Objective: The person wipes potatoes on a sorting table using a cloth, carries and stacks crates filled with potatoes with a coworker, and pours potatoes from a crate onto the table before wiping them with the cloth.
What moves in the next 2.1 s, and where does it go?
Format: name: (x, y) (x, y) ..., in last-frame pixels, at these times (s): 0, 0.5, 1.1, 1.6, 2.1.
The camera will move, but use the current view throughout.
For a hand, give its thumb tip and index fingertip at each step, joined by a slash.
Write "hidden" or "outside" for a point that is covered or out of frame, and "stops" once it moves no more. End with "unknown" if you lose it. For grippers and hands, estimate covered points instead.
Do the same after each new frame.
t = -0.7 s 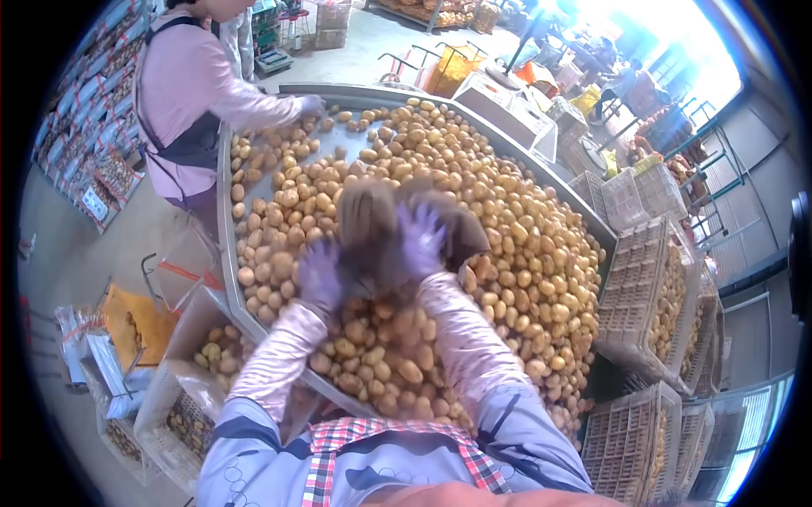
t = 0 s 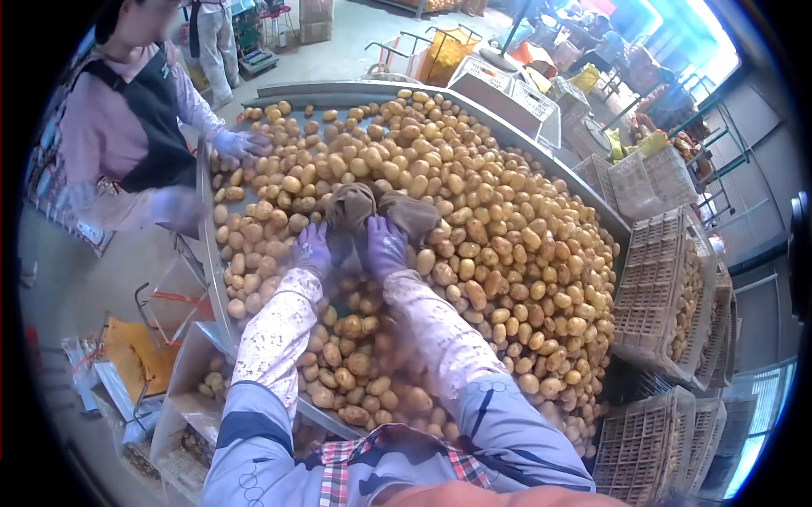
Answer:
brown cloth: (374, 218) (388, 334) (364, 272) (350, 319) (354, 304)
left hand: (326, 244)/(323, 223) (331, 367)/(330, 342) (340, 302)/(334, 284) (289, 346)/(278, 315) (293, 341)/(280, 313)
right hand: (365, 236)/(371, 219) (464, 333)/(464, 301) (374, 301)/(376, 274) (378, 343)/(379, 318) (412, 233)/(419, 221)

